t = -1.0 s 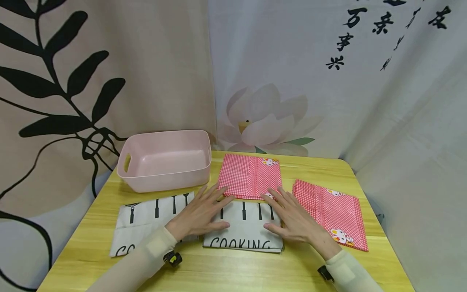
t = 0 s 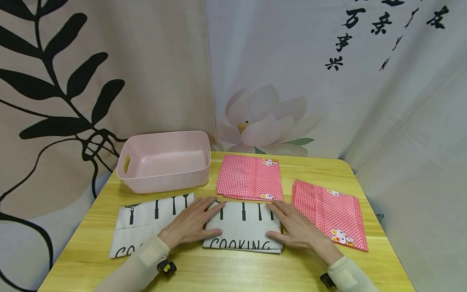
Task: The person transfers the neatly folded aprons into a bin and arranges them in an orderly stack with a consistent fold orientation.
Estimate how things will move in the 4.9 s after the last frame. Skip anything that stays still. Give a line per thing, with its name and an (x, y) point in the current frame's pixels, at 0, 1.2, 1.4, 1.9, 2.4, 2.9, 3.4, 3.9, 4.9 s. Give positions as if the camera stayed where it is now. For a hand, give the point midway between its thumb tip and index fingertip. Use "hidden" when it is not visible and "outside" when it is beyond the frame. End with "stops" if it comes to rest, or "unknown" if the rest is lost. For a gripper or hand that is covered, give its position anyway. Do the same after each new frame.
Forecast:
folded white COOKING apron: (243, 227) (244, 228) (244, 228) (244, 230) (244, 230) (244, 229) (244, 223) (244, 220) (243, 209)
left hand: (220, 216) (221, 218) (221, 218) (219, 225) (219, 226) (220, 223) (219, 215) (218, 212) (215, 203)
right hand: (262, 217) (262, 220) (262, 220) (262, 218) (265, 217) (265, 218) (265, 218) (266, 216) (266, 206)

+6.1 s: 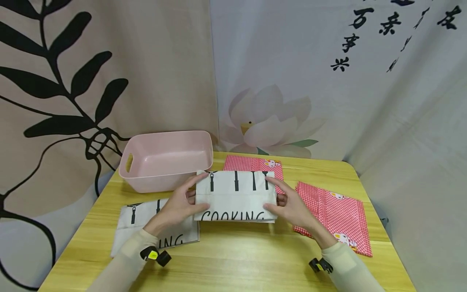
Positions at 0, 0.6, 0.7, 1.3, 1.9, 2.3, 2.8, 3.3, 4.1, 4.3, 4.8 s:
folded white COOKING apron: (236, 195) (232, 190) (231, 189) (224, 183) (215, 178) (207, 175) (200, 170) (189, 165) (178, 158) (175, 157) (171, 153)
left hand: (205, 190) (201, 184) (200, 183) (192, 179) (183, 174) (176, 170) (168, 164) (158, 160) (147, 153) (145, 152) (141, 148)
right hand: (260, 191) (257, 186) (256, 185) (249, 179) (241, 173) (234, 169) (227, 162) (216, 158) (204, 150) (201, 148) (197, 144)

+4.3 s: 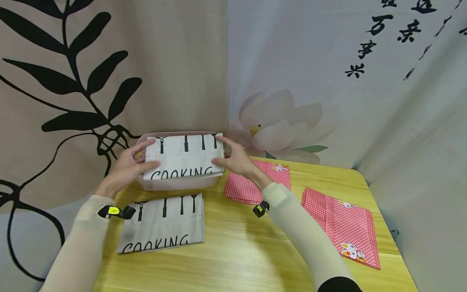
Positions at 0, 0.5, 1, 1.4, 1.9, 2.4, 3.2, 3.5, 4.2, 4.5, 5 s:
folded white COOKING apron: (184, 157) (180, 153) (178, 151) (177, 151) (176, 153) (178, 158) (181, 169) stops
left hand: (155, 151) (151, 146) (148, 144) (149, 143) (150, 146) (152, 146) (158, 145) (160, 146) (162, 153) (162, 158) (161, 166)
right hand: (210, 149) (206, 145) (202, 143) (201, 143) (200, 144) (199, 145) (193, 146) (193, 149) (194, 157) (196, 160) (201, 169)

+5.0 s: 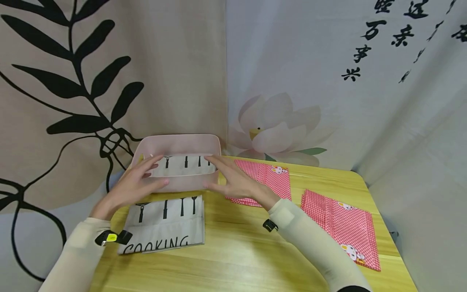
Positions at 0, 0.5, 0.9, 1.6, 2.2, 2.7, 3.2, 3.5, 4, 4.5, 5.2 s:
left hand: (162, 167) (156, 177) (152, 187) (148, 199) (145, 208) (141, 210) (139, 213) (139, 213) (139, 215) (140, 215) (142, 220)
right hand: (201, 170) (199, 179) (196, 188) (190, 203) (188, 207) (188, 208) (190, 209) stops

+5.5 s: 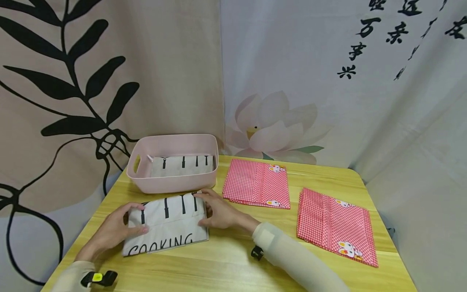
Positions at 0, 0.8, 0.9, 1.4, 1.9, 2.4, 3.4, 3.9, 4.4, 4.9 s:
folded white COOKING apron: (166, 223) (174, 220) (175, 219) (181, 217) (186, 214) (190, 210) (191, 197) (191, 191) (186, 185) (182, 179)
left hand: (144, 217) (152, 211) (154, 211) (158, 207) (162, 205) (166, 201) (165, 188) (166, 182) (160, 176) (156, 171)
right hand: (192, 208) (199, 207) (201, 207) (208, 205) (213, 204) (219, 201) (222, 189) (222, 184) (216, 177) (212, 170)

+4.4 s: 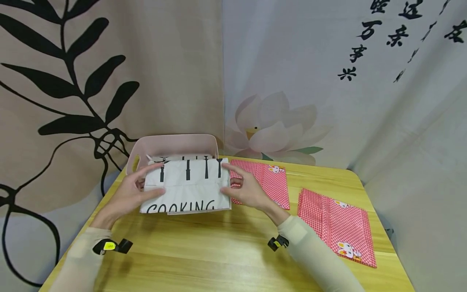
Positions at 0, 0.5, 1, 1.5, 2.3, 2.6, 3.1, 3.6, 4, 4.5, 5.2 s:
folded white COOKING apron: (186, 186) (182, 180) (180, 174) (177, 168) (175, 158) (174, 155) (174, 152) (173, 152) (174, 152) (173, 154) (177, 165)
left hand: (160, 176) (155, 171) (154, 166) (151, 159) (150, 149) (149, 146) (149, 144) (149, 144) (150, 145) stops
right hand: (217, 177) (213, 171) (210, 165) (207, 159) (203, 149) (203, 147) (201, 144) (200, 144) (200, 144) (199, 145) (197, 146)

